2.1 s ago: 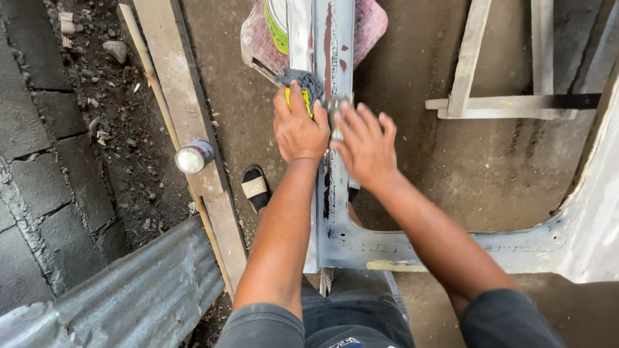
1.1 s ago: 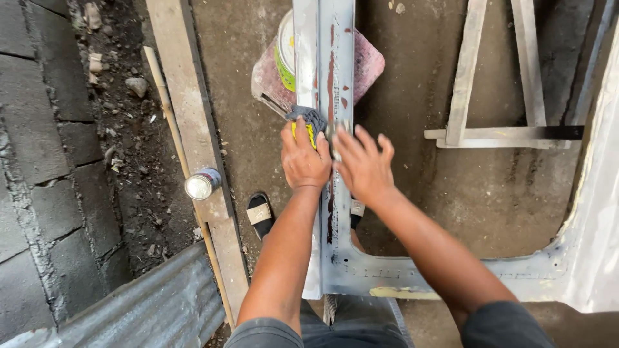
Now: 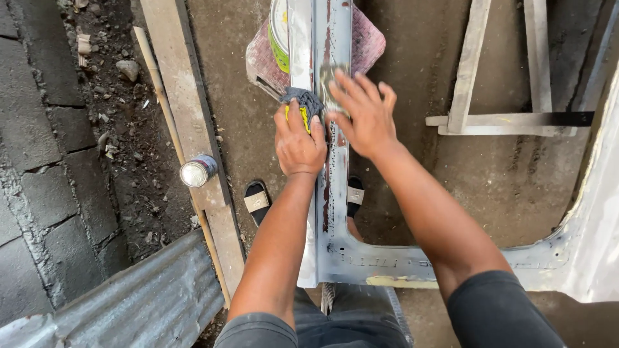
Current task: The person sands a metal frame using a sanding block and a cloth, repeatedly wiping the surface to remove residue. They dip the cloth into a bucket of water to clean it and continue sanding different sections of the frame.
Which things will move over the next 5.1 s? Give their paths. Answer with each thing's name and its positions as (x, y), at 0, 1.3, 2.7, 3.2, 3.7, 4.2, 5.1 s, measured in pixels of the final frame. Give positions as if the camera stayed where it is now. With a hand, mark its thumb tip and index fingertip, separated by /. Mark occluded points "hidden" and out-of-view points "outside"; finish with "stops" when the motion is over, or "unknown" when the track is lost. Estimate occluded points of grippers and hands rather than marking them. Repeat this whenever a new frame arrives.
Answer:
grey-green sanding block: (335, 85) (337, 151) (337, 98) (333, 100) (342, 82) (338, 84) (337, 145)
right hand: (330, 119)/(330, 89) (334, 172)/(335, 145) (337, 131)/(339, 103) (330, 132)/(332, 106) (336, 111)/(340, 86) (333, 115)/(337, 90) (335, 166)/(337, 142)

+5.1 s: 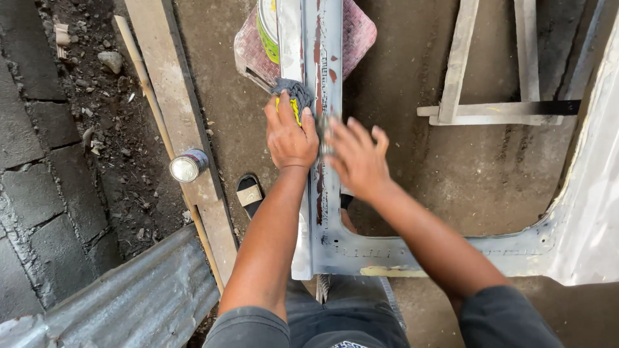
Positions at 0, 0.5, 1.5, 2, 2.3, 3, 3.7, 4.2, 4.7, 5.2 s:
grey-green sanding block: (330, 138) (328, 121) (339, 93) (325, 79) (325, 94) (321, 108) (318, 36) (320, 49) (325, 75) (340, 74)
right hand: (328, 159)/(329, 135) (325, 151)/(325, 126) (347, 97)/(362, 80) (323, 84)/(340, 80) (321, 98)/(335, 79) (318, 109)/(319, 90) (317, 35)/(324, 16) (316, 52)/(320, 34) (324, 74)/(326, 57) (340, 70)/(343, 49)

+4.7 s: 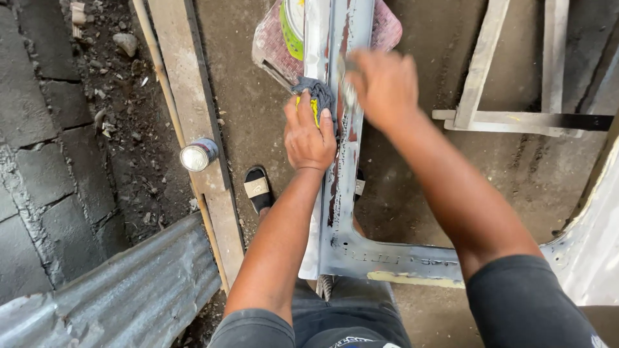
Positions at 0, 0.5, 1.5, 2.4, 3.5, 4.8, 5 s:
grey-green sanding block: (349, 77) (364, 77) (357, 94) (351, 142) (357, 143) (345, 44) (339, 95)
right hand: (347, 76)/(351, 58) (365, 72)/(370, 51) (358, 99)/(359, 82) (355, 136)/(355, 118) (357, 141)/(358, 125) (345, 48)/(351, 29) (336, 97)/(340, 78)

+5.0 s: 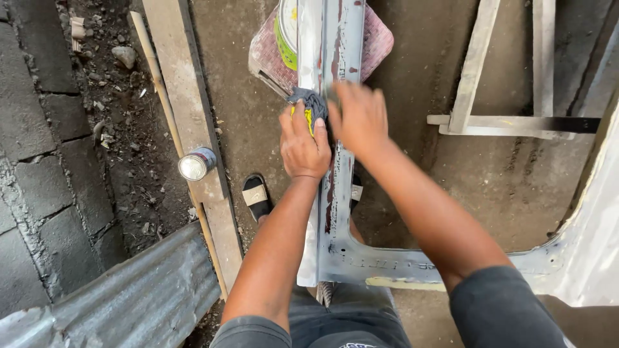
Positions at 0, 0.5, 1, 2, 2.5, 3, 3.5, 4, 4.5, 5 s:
grey-green sanding block: (333, 102) (336, 100) (348, 117) (370, 148) (382, 141) (378, 157) (364, 155) (332, 167) (331, 180) (328, 185)
grey and yellow cloth: (308, 106) (310, 106) (332, 137) (343, 139) (340, 133) (336, 167) (333, 197) (296, 127) stops
left hand: (319, 120)/(299, 100) (321, 119)/(299, 98) (340, 162)/(336, 133) (346, 156)/(341, 125) (359, 152)/(353, 121) (354, 80)/(351, 44) (337, 212)/(332, 192) (303, 130)/(284, 117) stops
right hand: (330, 105)/(334, 86) (334, 101)/(337, 87) (336, 197)/(339, 183) (374, 144)/(387, 126) (386, 139)/(399, 129) (382, 157)/(395, 142) (363, 158)/(378, 130) (330, 171)/(333, 152) (332, 172)/(330, 157) (329, 179)/(327, 163)

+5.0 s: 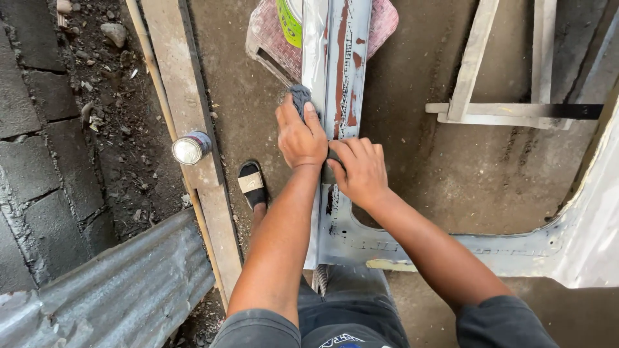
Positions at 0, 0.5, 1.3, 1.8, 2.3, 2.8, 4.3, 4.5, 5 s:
grey-green sanding block: (332, 162) (333, 160) (336, 71) (339, 74) (343, 57) (345, 64) (337, 88) (337, 41) (339, 40)
right hand: (332, 157)/(331, 139) (334, 154)/(332, 134) (335, 75)/(339, 51) (336, 89)/(339, 68) (339, 62)/(341, 39) (344, 69)/(345, 47) (337, 92)/(336, 73) (338, 51)/(339, 24) (336, 46)/(341, 21)

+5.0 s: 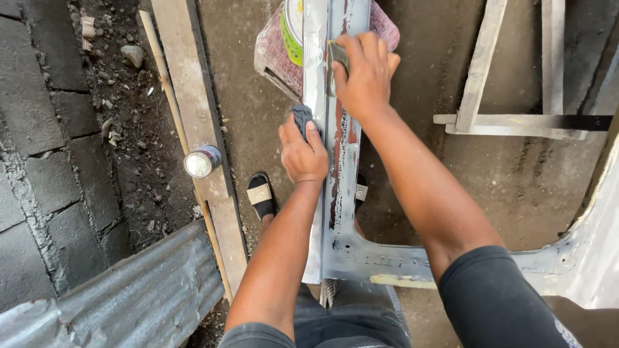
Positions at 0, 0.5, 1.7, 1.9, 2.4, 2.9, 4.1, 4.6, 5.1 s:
grey-green sanding block: (338, 62) (339, 67) (362, 85) (354, 147) (352, 150) (354, 160) (342, 211) (349, 209) (353, 206)
right hand: (335, 67)/(339, 44) (337, 72)/(339, 48) (363, 86)/(364, 63) (357, 150)/(356, 130) (357, 150)/(354, 130) (358, 157)/(355, 138) (348, 210)/(345, 194) (352, 209)/(350, 193) (355, 205)/(353, 190)

